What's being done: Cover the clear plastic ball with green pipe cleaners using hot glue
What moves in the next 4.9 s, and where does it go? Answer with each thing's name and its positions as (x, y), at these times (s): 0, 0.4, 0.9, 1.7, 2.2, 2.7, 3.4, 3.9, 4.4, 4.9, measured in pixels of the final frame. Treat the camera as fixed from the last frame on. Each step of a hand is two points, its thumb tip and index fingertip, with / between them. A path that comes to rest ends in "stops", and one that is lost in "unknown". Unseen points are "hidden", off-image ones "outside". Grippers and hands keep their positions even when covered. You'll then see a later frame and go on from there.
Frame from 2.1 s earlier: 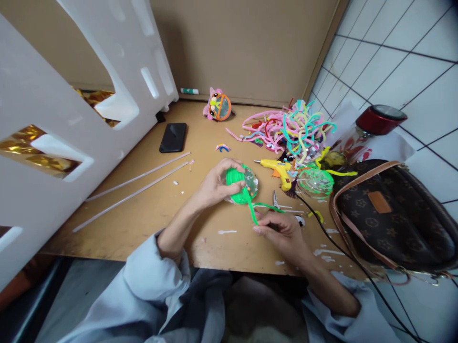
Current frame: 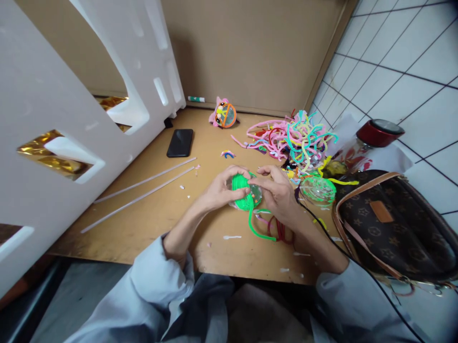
green pipe cleaner: (253, 228) (252, 228) (253, 228) (252, 227) (252, 228) (252, 228) (252, 228) (262, 224) (259, 222) (250, 189)
left hand: (250, 191)/(249, 181) (250, 192)/(249, 180) (250, 192)/(252, 179) (250, 193)/(247, 172) (250, 193)/(249, 171) (251, 192)/(248, 174) (253, 190)/(246, 180) (255, 205)/(256, 179) (254, 204)/(258, 177) (252, 191)/(247, 168)
right hand: (262, 183)/(246, 184) (261, 177)/(248, 178) (253, 179)/(251, 178) (262, 177)/(252, 175) (258, 185)/(242, 181) (260, 186)/(245, 185) (264, 187)/(247, 185) (268, 185)/(252, 181) (273, 178)/(262, 177) (279, 174)/(289, 176)

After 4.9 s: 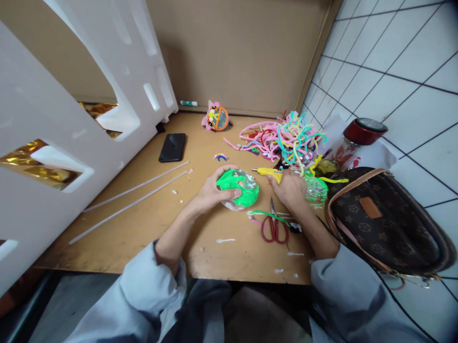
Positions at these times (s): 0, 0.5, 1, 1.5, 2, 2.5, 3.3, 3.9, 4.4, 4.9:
green pipe cleaner: (241, 191) (239, 195) (233, 207) (235, 199) (230, 172) (229, 181) (229, 188) stops
yellow hot glue gun: (272, 173) (272, 173) (283, 159) (275, 167) stops
left hand: (242, 193)/(238, 170) (246, 200)/(239, 173) (245, 202)/(239, 173) stops
right hand: (271, 175)/(282, 177) (272, 180)/(282, 166) (274, 170)/(300, 145) (273, 175)/(298, 142) (266, 177)/(293, 146) (266, 177)/(293, 146) (269, 176)/(291, 145) (270, 175)/(287, 145) (269, 176)/(287, 147) (269, 175)/(284, 151)

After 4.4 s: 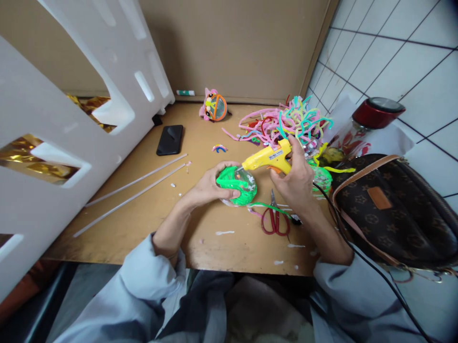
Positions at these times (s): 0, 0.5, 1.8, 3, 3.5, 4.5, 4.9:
right hand: (269, 166)/(288, 133) (269, 166)/(285, 138) (275, 167)/(284, 142) (278, 168)/(281, 168) (278, 169)/(280, 168) (271, 165)/(285, 170) (278, 169)/(280, 171)

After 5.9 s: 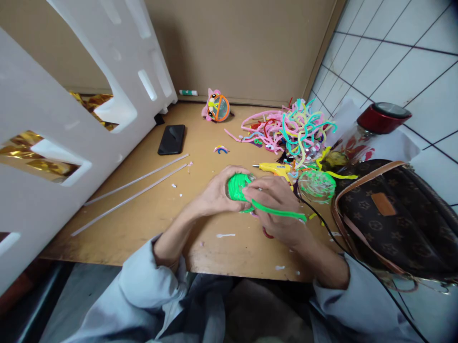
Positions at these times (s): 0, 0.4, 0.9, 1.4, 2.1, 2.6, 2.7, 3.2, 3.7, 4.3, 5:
green pipe cleaner: (276, 212) (283, 189) (278, 198) stops
right hand: (251, 197)/(239, 196) (260, 188)/(249, 187) (255, 196)/(245, 196) stops

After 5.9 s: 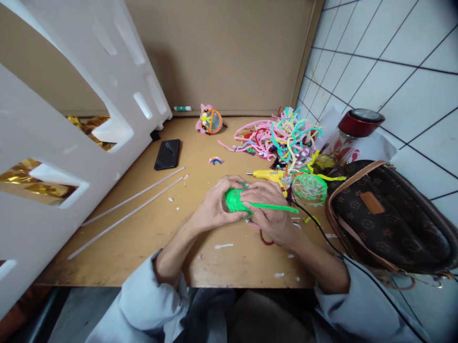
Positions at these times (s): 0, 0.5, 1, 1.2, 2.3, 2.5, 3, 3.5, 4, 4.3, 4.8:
green pipe cleaner: (270, 207) (270, 206) (269, 202) (269, 200) (269, 202) (268, 202) (267, 203) (255, 224) (252, 230) stops
right hand: (248, 201)/(239, 203) (248, 201)/(239, 203) (246, 202)/(245, 204) (246, 201)/(245, 206) (247, 201)/(242, 205) (247, 201)/(242, 206) (247, 202)/(242, 205) (245, 202)/(241, 197) (252, 193)/(243, 187) stops

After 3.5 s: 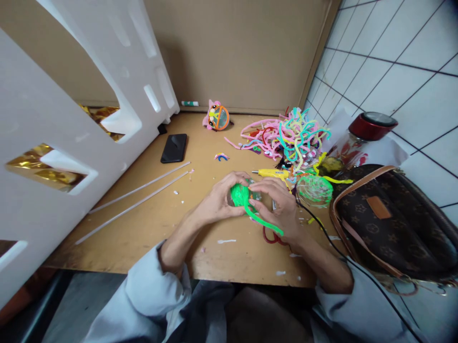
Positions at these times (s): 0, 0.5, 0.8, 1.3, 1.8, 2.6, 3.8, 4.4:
green pipe cleaner: (260, 221) (257, 227) (258, 230) (257, 230) (256, 228) (263, 224) (248, 182) (248, 183)
left hand: (252, 212)/(249, 189) (255, 213)/(250, 192) (255, 215)/(251, 194) (253, 213)/(251, 193) (255, 214)/(250, 192) (256, 221)/(253, 190) (246, 206)/(239, 180) (247, 207)/(240, 181)
right hand: (252, 198)/(248, 194) (258, 191)/(250, 184) (256, 192)/(247, 184) (256, 192)/(247, 185) (268, 184)/(259, 180) (271, 182)/(281, 173) (278, 182)/(295, 149) (278, 182)/(293, 150)

